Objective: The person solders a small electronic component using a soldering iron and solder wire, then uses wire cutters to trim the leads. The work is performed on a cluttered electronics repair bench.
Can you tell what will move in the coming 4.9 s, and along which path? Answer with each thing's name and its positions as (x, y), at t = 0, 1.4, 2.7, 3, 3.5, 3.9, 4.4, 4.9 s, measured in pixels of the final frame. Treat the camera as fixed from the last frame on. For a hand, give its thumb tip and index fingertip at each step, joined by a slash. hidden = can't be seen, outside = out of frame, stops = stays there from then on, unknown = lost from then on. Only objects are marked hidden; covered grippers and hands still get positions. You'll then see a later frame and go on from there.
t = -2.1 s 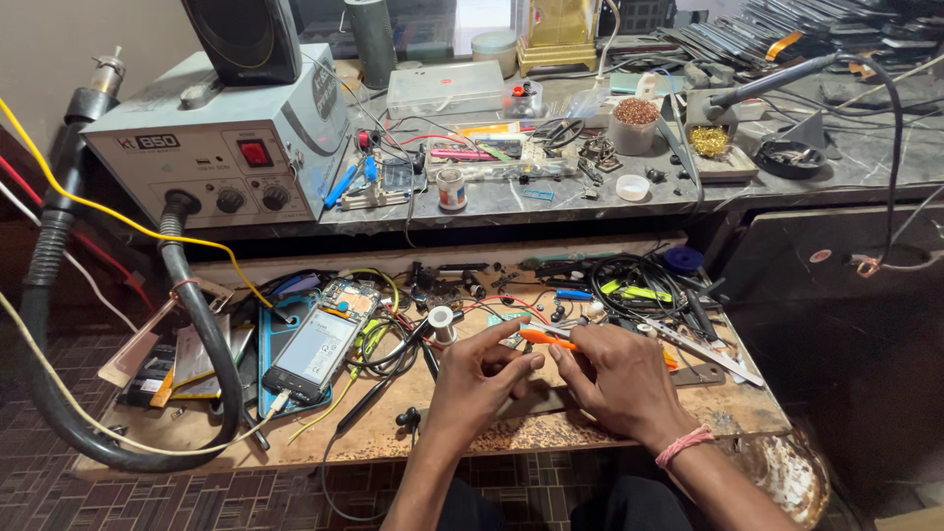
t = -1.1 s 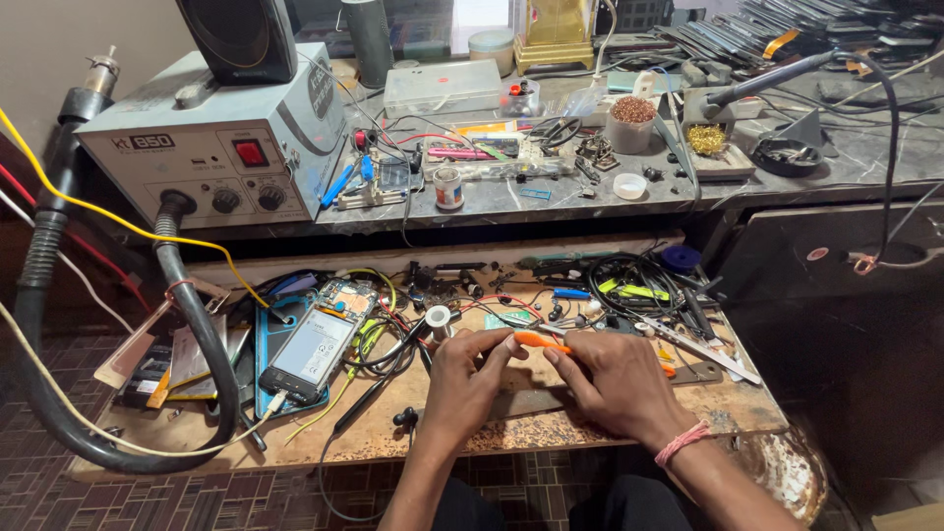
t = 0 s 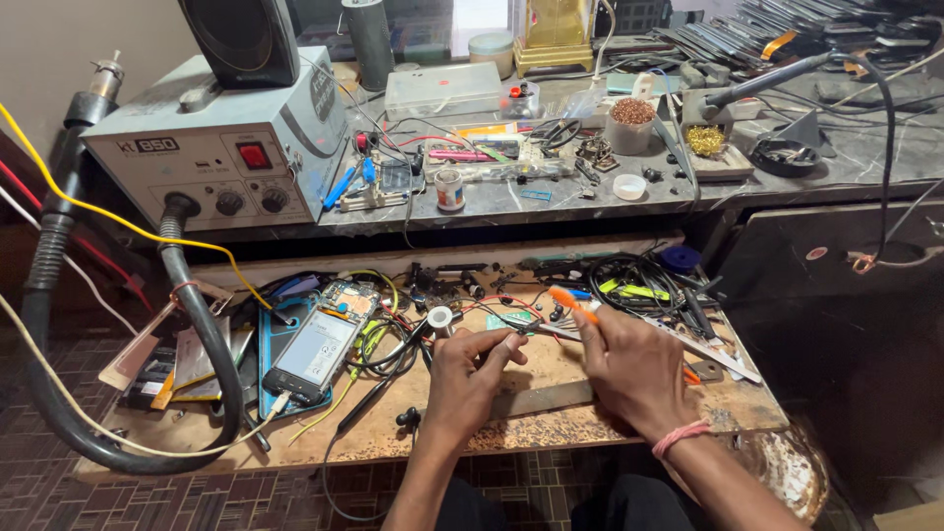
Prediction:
orange toothbrush: (587, 314) (570, 332) (570, 357) (566, 356) (581, 332) (568, 360) (577, 339) (578, 343)
left hand: (516, 342)/(522, 343) (510, 344)/(519, 354) (531, 363)/(521, 360) (535, 367)/(527, 362) (523, 352)/(516, 358) (517, 361)/(516, 352) (516, 350)/(513, 355) (516, 345)/(512, 360)
right hand: (581, 319)/(601, 346) (560, 337)/(589, 347) (569, 364)/(570, 347) (563, 359)/(567, 344) (580, 338)/(586, 327) (566, 363)/(558, 337) (575, 341)/(584, 328) (582, 342)/(572, 324)

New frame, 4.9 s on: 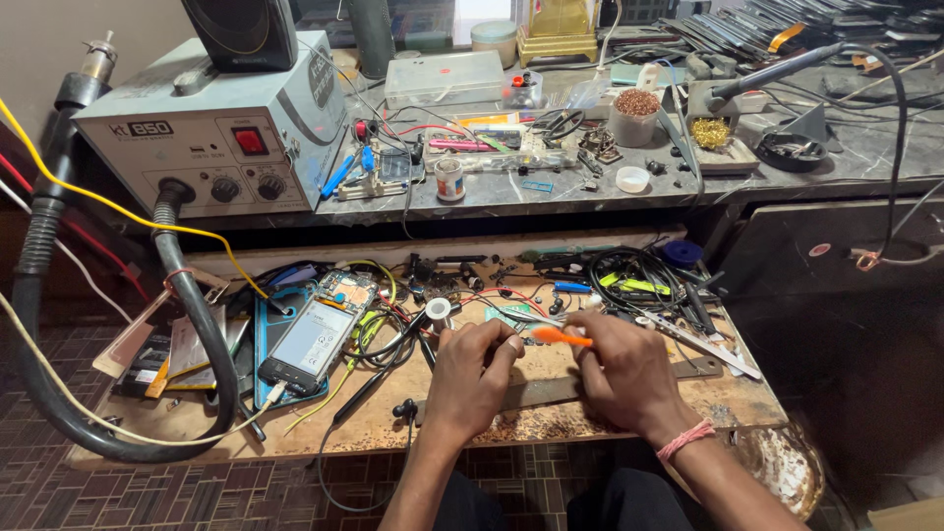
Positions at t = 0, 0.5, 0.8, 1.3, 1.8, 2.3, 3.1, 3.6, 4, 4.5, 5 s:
orange toothbrush: (578, 341) (566, 354) (564, 348) (562, 325) (536, 347) (541, 340) (540, 341) (539, 339) (544, 330) (549, 325) (543, 331)
left hand: (516, 342)/(512, 357) (532, 363)/(526, 341) (548, 360)/(537, 338) (518, 337)/(520, 338) (516, 349)/(517, 344) (518, 337)/(520, 332) (516, 344)/(525, 338) (516, 342)/(521, 337) (515, 344)/(522, 333) (517, 339)/(526, 330) (518, 335)/(525, 309)
right hand: (583, 340)/(572, 321) (578, 361)/(566, 339) (574, 358)/(565, 334) (560, 330)/(566, 314) (547, 365)/(534, 318) (555, 344)/(559, 341) (546, 349)/(557, 359) (546, 351)/(555, 359) (550, 342)/(560, 352) (554, 336)/(559, 336) (552, 340)/(565, 357)

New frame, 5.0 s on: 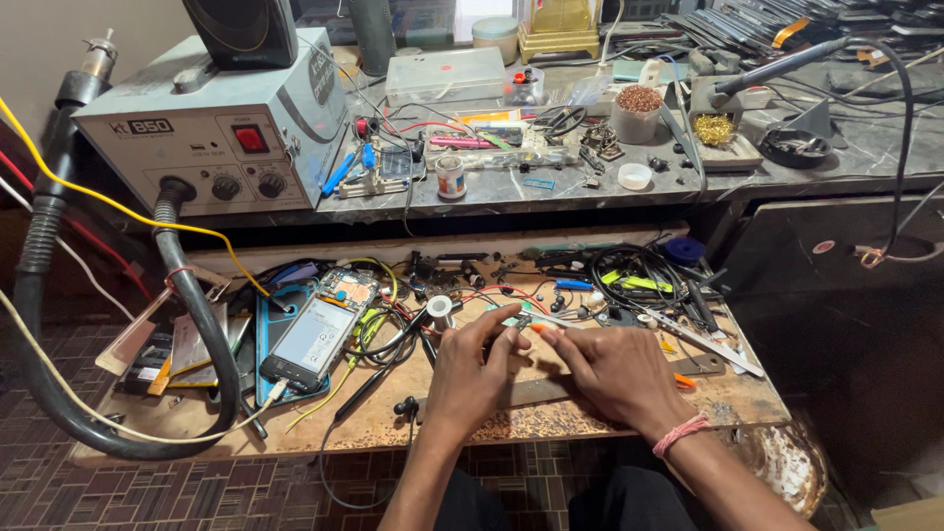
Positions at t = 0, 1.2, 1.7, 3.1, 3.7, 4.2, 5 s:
orange toothbrush: (541, 329) (558, 316) (566, 322) (562, 313) (562, 338) stops
small circuit board component: (518, 322) (506, 335) (525, 341) (526, 340) hidden hidden (538, 334)
left hand: (516, 332)/(523, 307) (490, 326)/(500, 322) (509, 339)/(517, 329) (519, 339)/(521, 327) (523, 347)/(518, 325) (523, 349)/(517, 320) (525, 345)/(522, 339)
right hand: (550, 337)/(563, 354) (557, 325)/(583, 357) (558, 326)/(582, 349) (562, 327)/(575, 326) (557, 350)/(555, 326) (562, 344)/(567, 333) (568, 344)/(565, 323)

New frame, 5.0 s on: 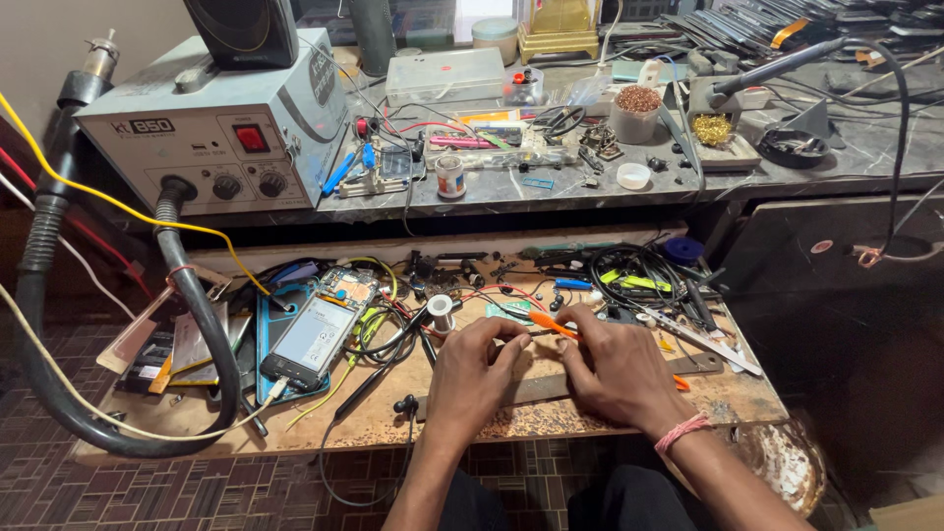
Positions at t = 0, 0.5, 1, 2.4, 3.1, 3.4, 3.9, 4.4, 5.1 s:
orange toothbrush: (566, 332) (572, 328) (567, 336) (567, 327) (565, 350) (555, 349) (553, 350) (556, 344) (559, 345)
left hand: (524, 345)/(521, 338) (519, 337)/(514, 340) (518, 338)/(515, 342) (506, 335)/(518, 336) (511, 342)/(515, 337) stops
right hand: (567, 344)/(564, 322) (578, 336)/(576, 321) (566, 352)/(573, 344) (562, 331)/(566, 318) (544, 356)/(546, 330) (537, 356)/(541, 323) (540, 356)/(536, 327) (544, 352)/(543, 327) (551, 351)/(554, 334)

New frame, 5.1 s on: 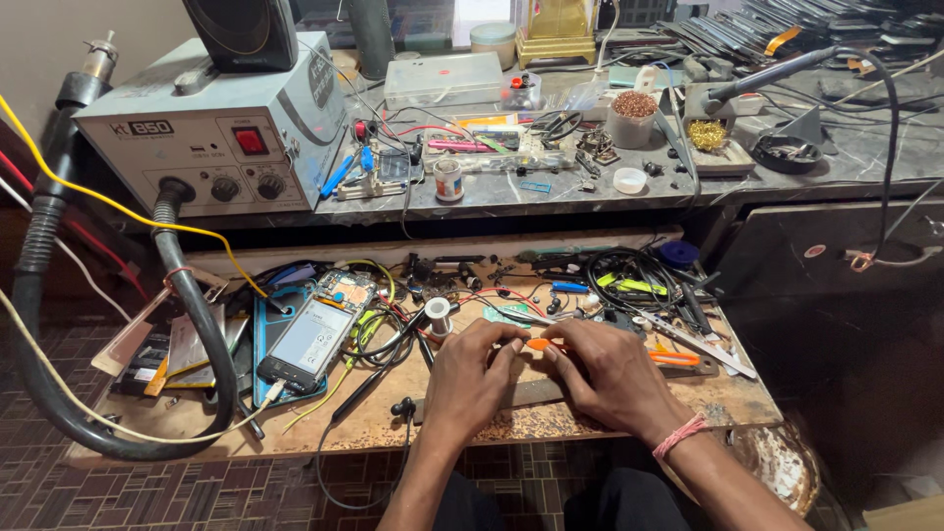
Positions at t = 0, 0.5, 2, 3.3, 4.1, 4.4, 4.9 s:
orange toothbrush: (558, 347) (558, 347) (647, 328) (640, 320) stops
left hand: (516, 346)/(521, 343) (512, 347)/(520, 343) (507, 342)/(511, 334) (517, 338)/(517, 338) (517, 343)/(517, 344) (520, 348)/(525, 346) (532, 357)/(533, 341)
right hand: (550, 353)/(553, 336) (549, 357)/(557, 342) (564, 328)/(552, 308) (555, 341)/(555, 324) (567, 329)/(565, 325) (556, 337)/(556, 330) (557, 350)/(558, 342)

